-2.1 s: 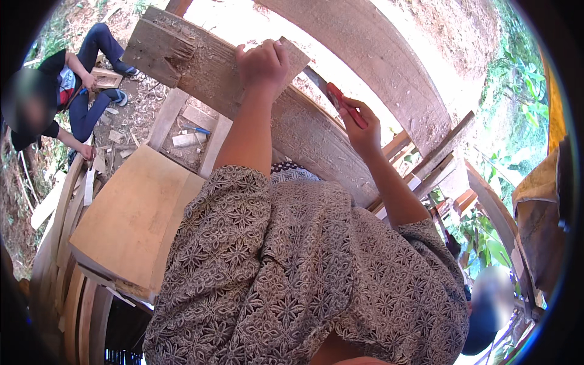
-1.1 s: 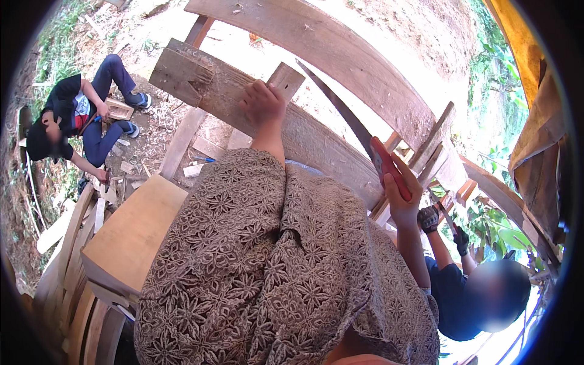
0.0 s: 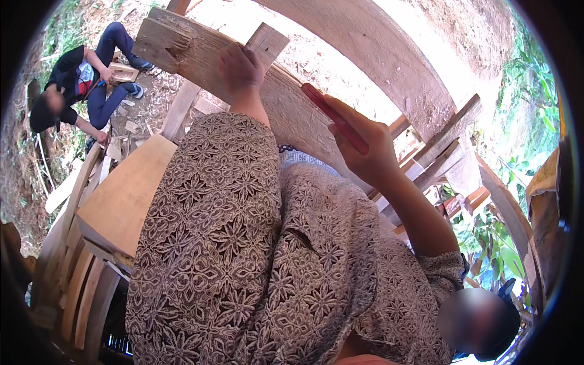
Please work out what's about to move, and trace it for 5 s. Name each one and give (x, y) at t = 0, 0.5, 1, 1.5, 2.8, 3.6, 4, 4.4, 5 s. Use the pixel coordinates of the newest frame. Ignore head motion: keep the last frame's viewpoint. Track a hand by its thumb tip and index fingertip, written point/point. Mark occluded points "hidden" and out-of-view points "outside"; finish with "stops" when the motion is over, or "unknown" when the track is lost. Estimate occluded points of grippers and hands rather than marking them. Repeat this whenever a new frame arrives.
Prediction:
hand saw with red handle: (306, 88) (288, 77) (243, 44) (313, 107) (246, 40) (228, 30) (325, 104) (245, 34) (339, 125)
short wooden block: (260, 52) (260, 57) (261, 52) (262, 55) (264, 52) (271, 34) (264, 51) stops
right hand: (332, 132)/(327, 100) (318, 115)/(310, 82) (265, 70)/(257, 46) (344, 149)/(335, 116) (264, 64)/(260, 41) (245, 49)/(238, 31) (343, 142)/(340, 112) (264, 54)/(260, 35) (362, 170)/(355, 135)

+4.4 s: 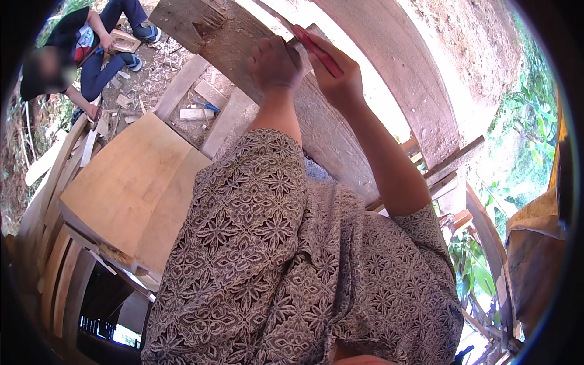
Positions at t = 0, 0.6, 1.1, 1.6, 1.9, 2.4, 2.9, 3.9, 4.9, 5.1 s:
hand saw with red handle: (296, 30) (373, 152) (372, 144) (295, 34) (354, 118) (286, 24) (369, 133) (373, 144) (353, 114) (299, 29)
short wooden block: (299, 53) (296, 50) (296, 50) (293, 38) (284, 45) (307, 37) (301, 52) stops
left hand: (291, 49)/(278, 48) (284, 44)/(273, 42) (283, 45)/(272, 45) (277, 40)/(269, 40) (274, 40)/(261, 39) (288, 45)/(273, 42) (289, 45)/(277, 44) (288, 47)/(275, 45) (285, 49)/(274, 47) (294, 48)/(280, 44)
right hand: (311, 58)/(311, 37) (384, 196)/(389, 166) (383, 188)/(391, 164) (305, 60)/(299, 39) (362, 157)/(365, 134) (297, 56)/(294, 36) (386, 184)/(385, 149) (382, 190)/(389, 160) (367, 154)/(367, 124) (311, 57)/(311, 35)

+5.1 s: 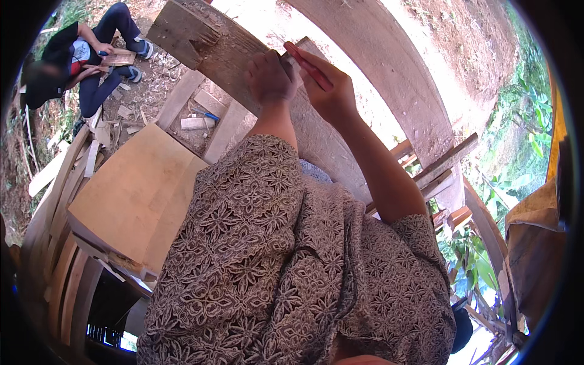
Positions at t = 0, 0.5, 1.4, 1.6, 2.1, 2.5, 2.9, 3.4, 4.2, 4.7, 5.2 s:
hand saw with red handle: (289, 47) (368, 154) (311, 65) (306, 68) (311, 69) (314, 102) (314, 97) (310, 90) (312, 88) (306, 84) (316, 77)
short wooden block: (294, 63) (290, 68) (313, 73) (311, 72) (298, 76) (295, 94) (296, 89) (288, 80) (287, 74) (277, 60) (290, 73)
left hand: (286, 61)/(272, 59) (278, 62)/(266, 61) (301, 66)/(292, 62) (303, 64)/(294, 62) (272, 72)/(275, 63) (265, 114)/(273, 104) (280, 107)/(288, 82) (279, 95)/(286, 70) (283, 92)/(283, 62) (276, 82)/(268, 51) (295, 91)/(268, 59)
right hand: (302, 73)/(301, 52) (380, 193)/(382, 166) (325, 98)/(318, 70) (319, 99)/(314, 71) (318, 102)/(320, 75) (309, 127)/(316, 102) (310, 123)/(315, 97) (310, 120)/(315, 95) (316, 119)/(318, 95) (311, 115)/(311, 90) (321, 114)/(324, 85)

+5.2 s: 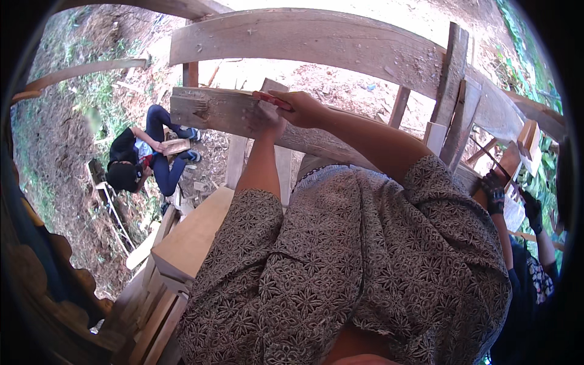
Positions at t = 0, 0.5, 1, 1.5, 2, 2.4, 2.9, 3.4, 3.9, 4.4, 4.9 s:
hand saw with red handle: (255, 94) (275, 111) (294, 114) (302, 120) (267, 108) (258, 104) (290, 112) (294, 113) (245, 100) (330, 125) (249, 99)
short wooden block: (271, 101) (273, 105) (267, 101) (264, 97) (267, 99) (264, 98) (265, 99) (263, 100) (264, 97) (263, 99) (256, 95)
left hand: (282, 112)/(251, 102) (286, 116)/(253, 108) (281, 111)/(250, 108) (283, 105)/(245, 104) (294, 120)/(249, 106) stops
right hand: (279, 114)/(268, 95) (301, 134)/(292, 112) (323, 138)/(314, 114) (335, 144)/(323, 119) (298, 125)/(283, 106) (286, 123)/(272, 103) (319, 130)/(302, 107) (326, 133)/(312, 111) (275, 116)/(258, 99) (360, 147)/(343, 121) (274, 113)/(259, 95)

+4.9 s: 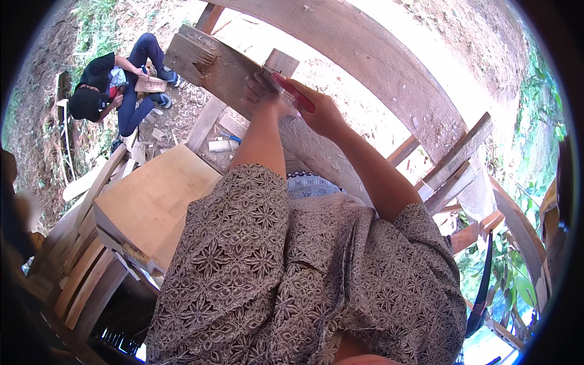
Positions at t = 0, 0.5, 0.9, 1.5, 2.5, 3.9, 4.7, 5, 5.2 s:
hand saw with red handle: (276, 77) (347, 141) (273, 74) (295, 90) (299, 89) (332, 117) (323, 107) (340, 132) (314, 111)
right hand: (294, 105)/(288, 79) (367, 176)/(364, 147) (298, 101)/(286, 78) (318, 125)/(312, 95) (319, 122)/(319, 98) (357, 156)/(350, 128) (340, 140)/(343, 118) (363, 171)/(356, 141) (340, 144)/(328, 116)

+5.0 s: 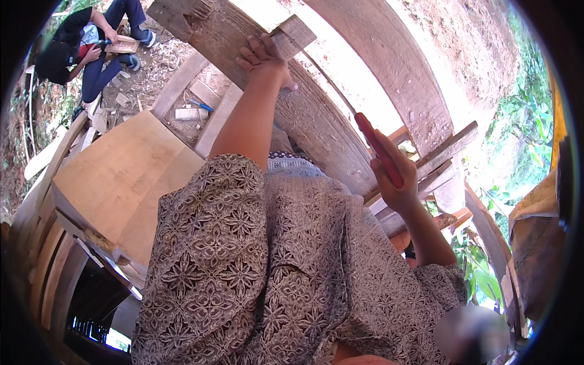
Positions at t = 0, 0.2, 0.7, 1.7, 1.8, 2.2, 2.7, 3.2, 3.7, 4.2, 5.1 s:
hand saw with red handle: (357, 115) (338, 87) (288, 36) (290, 36) (306, 50) (357, 103) (331, 78) (337, 96) (304, 40) (329, 86) (324, 92)
short wooden block: (287, 40) (289, 42) (289, 40) (290, 41) (291, 41) (302, 46) (298, 45) (289, 42) (300, 48) (296, 43) (285, 49)
left hand: (294, 83)/(262, 36) (296, 84)/(265, 37) (293, 85)/(264, 36) (295, 86)/(268, 38) (295, 85)/(268, 37) (308, 90)/(278, 41) (299, 86)/(272, 35) (288, 86)/(267, 40) (300, 86)/(276, 37) (294, 85)/(271, 36) (289, 71)/(263, 40)
right hand: (374, 159)/(374, 128) (359, 128)/(355, 96) (301, 68)/(301, 45) (309, 70)/(304, 45) (323, 87)/(324, 64) (373, 140)/(371, 112) (349, 118)/(351, 94) (350, 139)/(359, 110) (320, 76)/(318, 51) (335, 125)/(346, 100) (338, 134)/(346, 108)

